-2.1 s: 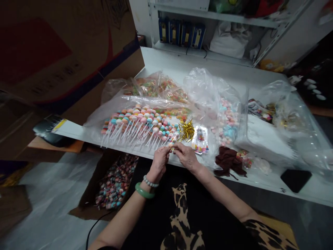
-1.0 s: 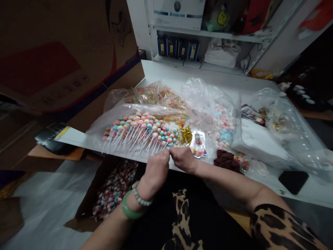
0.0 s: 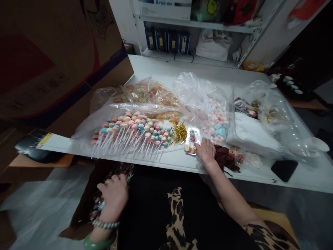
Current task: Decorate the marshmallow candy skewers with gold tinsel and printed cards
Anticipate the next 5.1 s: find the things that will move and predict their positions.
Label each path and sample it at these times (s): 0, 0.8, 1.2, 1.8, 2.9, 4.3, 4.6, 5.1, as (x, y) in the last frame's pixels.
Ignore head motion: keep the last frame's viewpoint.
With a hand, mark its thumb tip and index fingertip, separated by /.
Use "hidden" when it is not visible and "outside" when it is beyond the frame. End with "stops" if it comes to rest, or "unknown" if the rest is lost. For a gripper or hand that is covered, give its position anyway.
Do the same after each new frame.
pastel marshmallow skewer: hidden hidden hidden (167, 136) (167, 135) (174, 135) (167, 136) (164, 135)
clear printed candy wrapper: (193, 140) (181, 149) (170, 151) (159, 152) (151, 156) (161, 148) (159, 151) (158, 151)
right hand: (196, 143)/(199, 142) (187, 148)/(188, 151) (172, 152)/(176, 156) (164, 150)/(166, 155) (162, 145)/(164, 153) (174, 155)/(174, 152) (166, 155)/(166, 155) (164, 155)/(167, 156)

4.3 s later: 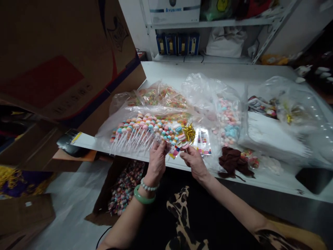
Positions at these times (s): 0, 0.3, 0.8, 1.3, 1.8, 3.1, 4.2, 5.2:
pastel marshmallow skewer: (180, 135) (174, 136) (171, 135) (171, 135) (170, 133) (170, 146) (164, 148) (162, 146)
clear printed candy wrapper: (168, 147) (166, 150) (166, 150) (164, 149) (164, 147) (153, 140) (155, 145) (158, 142)
left hand: (166, 140)/(166, 139) (168, 144)/(169, 148) (169, 147)/(168, 148) (169, 146)/(166, 145) (170, 145)/(171, 145) (157, 138)/(159, 140) (159, 144)/(163, 147) (163, 144)/(167, 144)
right hand: (180, 154)/(181, 151) (172, 155)/(173, 155) (171, 154)/(174, 155) (174, 146)/(173, 148) (170, 149)/(170, 147) (184, 158)/(182, 163) (178, 156)/(173, 155) (168, 158)/(166, 159)

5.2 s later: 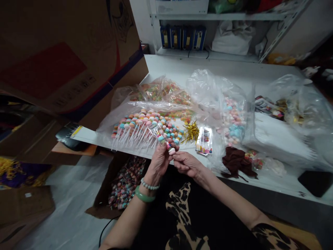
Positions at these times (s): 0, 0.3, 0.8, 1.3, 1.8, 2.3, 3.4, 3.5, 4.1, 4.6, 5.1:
pastel marshmallow skewer: (166, 144) (165, 141) (167, 142) (165, 145) (164, 144) (168, 143) (171, 140) (171, 140) (172, 140) (170, 140) (169, 137)
clear printed candy wrapper: (163, 140) (161, 138) (163, 140) (159, 143) (158, 142) (163, 141) (167, 137) (167, 137) (170, 139) (170, 140) (169, 137)
left hand: (168, 142)/(171, 142) (158, 135)/(161, 132) (163, 139)/(160, 135) (158, 134)/(157, 135) (152, 133)/(154, 131) (158, 130)/(159, 129) (174, 139)/(173, 143) (175, 140)/(174, 142) (171, 134)/(173, 134) (172, 136)/(174, 137) (177, 139)/(180, 138)
right hand: (172, 156)/(170, 157) (174, 156)/(172, 156) (181, 150)/(176, 149) (177, 152)/(175, 155) (180, 153)/(175, 153) (181, 152)/(177, 152) (182, 148)/(180, 148) (182, 148)/(179, 149) (179, 151)/(178, 151) (180, 147)/(178, 152) (179, 145)/(180, 152)

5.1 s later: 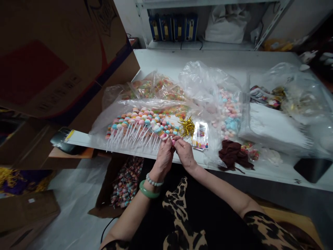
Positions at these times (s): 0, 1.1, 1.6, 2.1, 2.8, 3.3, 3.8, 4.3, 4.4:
pastel marshmallow skewer: (162, 135) (165, 133) (167, 135) (166, 137) (166, 136) (162, 136) (170, 136) (163, 137) (164, 138)
clear printed candy wrapper: (162, 135) (165, 133) (167, 135) (166, 137) (166, 136) (162, 136) (170, 136) (164, 138) (164, 138)
left hand: (170, 137)/(173, 136) (175, 143)/(172, 141) (176, 148)/(176, 153) (178, 144)/(176, 146) (175, 144)/(174, 151) (173, 144)/(174, 151) (180, 148)/(178, 148) (174, 142)/(173, 139) (174, 141)/(174, 138)
right hand: (173, 142)/(175, 150) (179, 152)/(178, 153) (179, 149)/(176, 152) (179, 152)/(176, 153) (178, 152)/(176, 154) (178, 149)/(175, 151) (182, 149)/(177, 142) (176, 145)/(175, 147) (175, 143)/(176, 148)

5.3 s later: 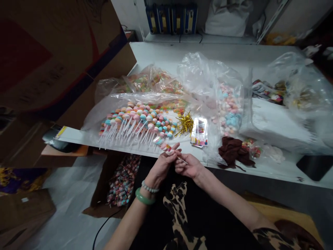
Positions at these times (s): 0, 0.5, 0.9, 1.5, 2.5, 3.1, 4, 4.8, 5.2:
pastel marshmallow skewer: (164, 146) (176, 153) (162, 149) (164, 145) (170, 147) (184, 154) (158, 177) hidden hidden
clear printed candy wrapper: (164, 146) (176, 153) (162, 149) (164, 145) (170, 147) (184, 154) (158, 177) hidden hidden
gold twist tie: hidden hidden hidden (179, 131) (169, 157) (172, 159) (160, 159) hidden hidden
clear printed candy wrapper: hidden hidden hidden hidden hidden hidden (195, 132) (199, 131) (209, 133)
left hand: (177, 152)/(179, 149) (177, 166)/(177, 169) (162, 158)/(162, 165) (163, 154)/(164, 161) (170, 155)/(169, 161) (175, 160)/(174, 168) (155, 156)/(166, 166) (143, 170)/(139, 164) (181, 163)/(182, 163)
right hand: (174, 152)/(174, 159) (172, 151)/(173, 153) (182, 139)/(179, 139) (186, 125)/(188, 124) (173, 159)/(170, 158) (174, 164)/(170, 159) (160, 162)/(161, 167) (205, 136)/(209, 133) (215, 135)/(215, 137)

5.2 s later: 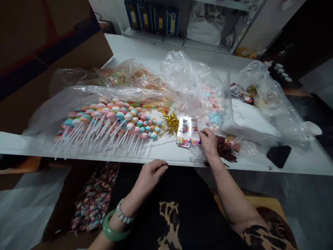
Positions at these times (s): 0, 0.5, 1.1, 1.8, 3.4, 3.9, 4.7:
clear printed candy wrapper: (195, 132) (155, 161) (132, 158) (160, 152) (150, 155) (151, 154) (153, 155)
blue, yellow and white marshmallow skewer: (157, 129) (157, 129) (157, 131) (162, 136) (157, 141) (158, 139) (162, 136)
left hand: (167, 166)/(168, 166) (160, 157)/(159, 160) (139, 155)/(142, 155) (160, 143)/(162, 145) (145, 139)/(146, 143) (155, 145)/(153, 148) (155, 147)/(151, 153)
right hand: (201, 133)/(200, 135) (160, 150)/(162, 155) (163, 145)/(163, 149) (169, 150)/(170, 153) (157, 154)/(161, 158) (155, 155)/(157, 151) (159, 154)/(162, 155)

